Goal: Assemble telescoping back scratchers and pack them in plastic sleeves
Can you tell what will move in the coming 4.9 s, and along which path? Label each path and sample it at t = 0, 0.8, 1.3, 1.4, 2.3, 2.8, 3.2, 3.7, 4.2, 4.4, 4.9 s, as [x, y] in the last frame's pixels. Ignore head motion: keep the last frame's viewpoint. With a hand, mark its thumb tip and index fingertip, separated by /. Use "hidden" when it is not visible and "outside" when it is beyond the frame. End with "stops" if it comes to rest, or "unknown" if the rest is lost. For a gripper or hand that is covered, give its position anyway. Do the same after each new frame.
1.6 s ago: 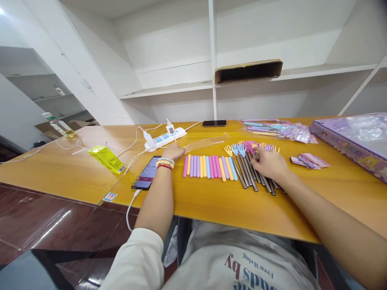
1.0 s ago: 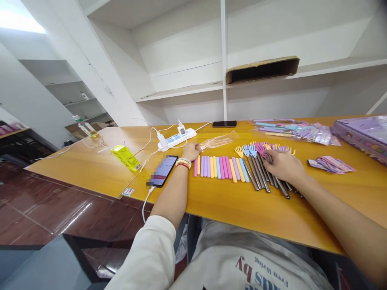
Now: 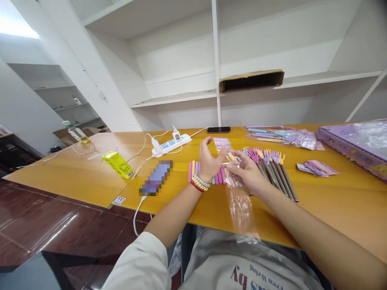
clear plastic sleeve: [241, 205] [207, 206] [207, 201] [207, 201] [205, 202] [210, 200] [220, 205] [227, 197] [221, 209] [226, 207] [234, 208]
small purple label card: [222, 144] [232, 158] [235, 162] [235, 160] [261, 140] [236, 156] [258, 139] [321, 162] hidden hidden hidden
left hand: [227, 148]/[218, 141] [234, 162]/[234, 161] [235, 166]/[233, 149] [234, 165]/[230, 144] [229, 164]/[229, 146] [228, 160]/[232, 152] [228, 160]/[233, 160] [231, 158]/[225, 155] [237, 160]/[225, 155] [239, 163]/[230, 151] [243, 166]/[242, 169]
right hand: [227, 164]/[228, 154] [239, 158]/[237, 155] [244, 156]/[239, 157] [243, 156]/[237, 156] [266, 137]/[265, 143] [246, 156]/[243, 154] [264, 139]/[268, 130] [326, 160]/[320, 158] [286, 160]/[284, 159] [243, 165]/[242, 167] [245, 166]/[247, 176]

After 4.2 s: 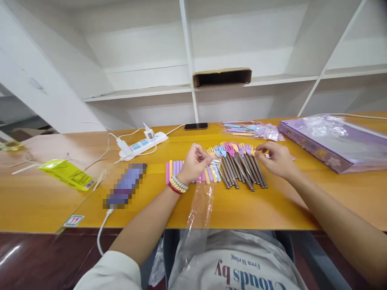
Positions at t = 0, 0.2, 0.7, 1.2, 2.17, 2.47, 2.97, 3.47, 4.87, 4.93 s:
clear plastic sleeve: [200, 211] [204, 207] [212, 207] [220, 208] [330, 114] [313, 123] [308, 120] [315, 123] hidden hidden
left hand: [213, 158]/[202, 154] [216, 160]/[207, 148] [219, 163]/[218, 165] [220, 165]/[215, 168] [203, 150]/[200, 145] [204, 152]/[201, 149] [204, 151]/[203, 149] [201, 156]/[203, 156] [223, 165]/[217, 175] [224, 166]/[218, 176]
right hand: [256, 153]/[254, 152] [220, 162]/[219, 163] [221, 163]/[224, 172] [222, 163]/[227, 171] [331, 115]/[326, 108] [316, 132]/[311, 124] [299, 121]/[299, 121] [252, 135]/[253, 132] [230, 154]/[230, 151] [228, 160]/[229, 158]

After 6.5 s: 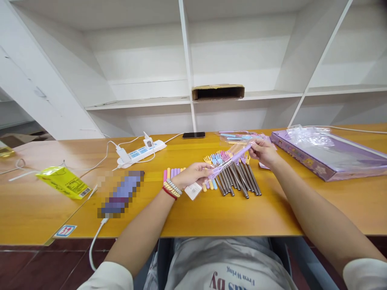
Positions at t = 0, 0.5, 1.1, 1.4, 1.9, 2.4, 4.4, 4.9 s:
clear plastic sleeve with white label: [216, 170] [177, 151] [163, 159] [166, 158] stops
telescoping scratcher rod with purple claw: [223, 167] [259, 123] [227, 141] [217, 148] [214, 158] [217, 160] [232, 149] [211, 147]
purple handle grip: [241, 152] [275, 133] [238, 157] [226, 166] [203, 167] [198, 161] hidden hidden
left hand: [215, 173]/[216, 174] [180, 152]/[178, 155] [162, 165]/[160, 160] [188, 152]/[189, 154] [210, 165]/[209, 168] [199, 161]/[198, 155] unknown
right hand: [249, 145]/[251, 147] [281, 136]/[284, 137] [236, 161]/[235, 161] [223, 168]/[231, 177] [220, 175]/[218, 174] [231, 159]/[231, 156] [310, 131]/[310, 142] [308, 129]/[297, 138]

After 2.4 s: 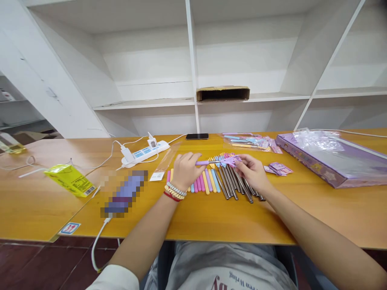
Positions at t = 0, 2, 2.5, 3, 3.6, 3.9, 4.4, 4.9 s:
telescoping scratcher rod with purple claw: [220, 162] [235, 151] [214, 149] [231, 150] [231, 150] [222, 152] [225, 164] [230, 148]
purple handle grip: [201, 163] hidden hidden [155, 153] [157, 154] [162, 157] [206, 168] [159, 154]
right hand: [235, 162]/[235, 159] [318, 134]/[319, 146] [317, 132]/[304, 142] [324, 139]/[305, 143] [323, 141]/[303, 142] [283, 140]/[283, 148] [236, 159]/[235, 172] [303, 135]/[302, 145]

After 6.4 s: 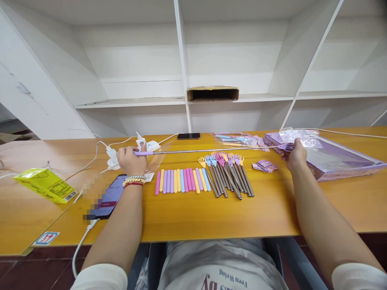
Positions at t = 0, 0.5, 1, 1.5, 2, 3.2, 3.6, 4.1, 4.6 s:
telescoping scratcher rod with purple claw: [215, 150] [215, 151] [224, 160] [220, 151] [210, 151] [223, 154] [241, 155] [226, 153] [217, 152]
purple handle grip: [141, 153] [147, 156] [202, 164] [144, 157] [143, 156] [141, 158] [181, 161] [167, 155] [169, 157]
left hand: [145, 148]/[140, 151] [153, 154]/[148, 156] [206, 167]/[197, 168] [141, 148]/[141, 158] [139, 148]/[139, 155] [127, 148]/[134, 147] [182, 159]/[181, 159] [171, 151]/[166, 161] [176, 150]/[172, 160]
right hand: [297, 139]/[287, 144] [279, 139]/[275, 147] [236, 153]/[235, 162] [297, 140]/[301, 144] [310, 133]/[285, 138] [307, 144]/[300, 145] [310, 142]/[302, 142] [300, 138]/[296, 141] [279, 133]/[274, 141]

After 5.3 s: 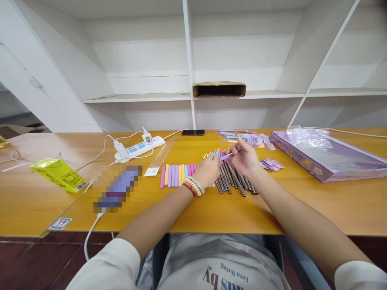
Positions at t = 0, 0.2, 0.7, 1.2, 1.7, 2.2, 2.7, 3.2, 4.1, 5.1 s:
telescoping scratcher rod with purple claw: [233, 153] [240, 157] [248, 155] [254, 154] [258, 153] [256, 155] [258, 154] [247, 161] [247, 160] [243, 158]
purple handle grip: [221, 159] [229, 162] [221, 161] [210, 159] [201, 154] [198, 174] [203, 173] stops
left hand: [221, 163]/[220, 164] [229, 167]/[229, 162] [240, 182]/[237, 181] [219, 160]/[207, 164] [195, 140]/[201, 144] [207, 166]/[198, 171] [188, 154]/[180, 155] [171, 177]/[158, 174] [215, 175]/[206, 162] [245, 160]/[247, 158]
right hand: [238, 138]/[239, 149] [237, 144]/[246, 154] [230, 156]/[248, 162] unknown

